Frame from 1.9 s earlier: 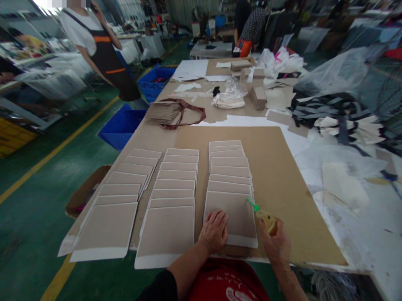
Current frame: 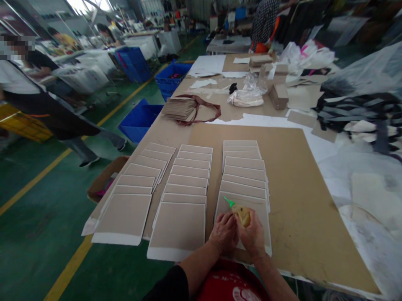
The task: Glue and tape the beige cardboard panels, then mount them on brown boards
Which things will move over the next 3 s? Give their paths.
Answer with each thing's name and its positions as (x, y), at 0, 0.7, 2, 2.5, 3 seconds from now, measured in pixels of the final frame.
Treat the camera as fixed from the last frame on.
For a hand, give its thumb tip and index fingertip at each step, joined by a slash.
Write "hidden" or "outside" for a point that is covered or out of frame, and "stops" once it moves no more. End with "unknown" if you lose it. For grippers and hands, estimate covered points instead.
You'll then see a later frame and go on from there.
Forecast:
yellow glue bottle with green nozzle: (242, 215) (285, 213) (246, 200) (268, 200) (285, 203)
right hand: (238, 215)/(243, 210) (280, 211)/(283, 214) (241, 198)/(247, 198) (264, 199)/(266, 201) (278, 201)/(285, 205)

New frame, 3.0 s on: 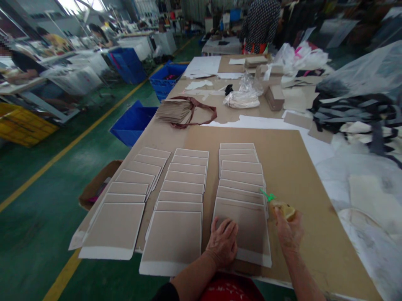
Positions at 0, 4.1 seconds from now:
yellow glue bottle with green nozzle: (284, 210) (276, 180)
right hand: (277, 208)/(285, 212) (271, 177)/(278, 181)

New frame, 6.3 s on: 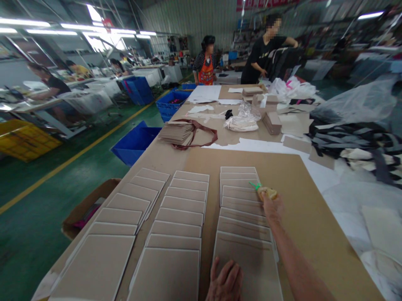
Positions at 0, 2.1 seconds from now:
left hand: (243, 287)/(244, 273) (239, 273)/(241, 272)

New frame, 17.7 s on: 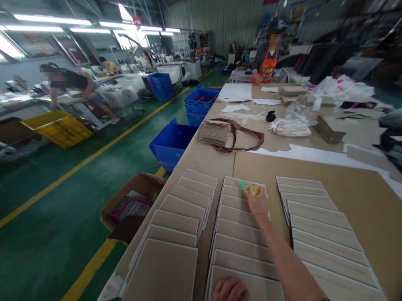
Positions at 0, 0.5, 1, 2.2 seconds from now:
yellow glue bottle with green nozzle: (252, 191) (270, 205) (294, 222) (246, 201)

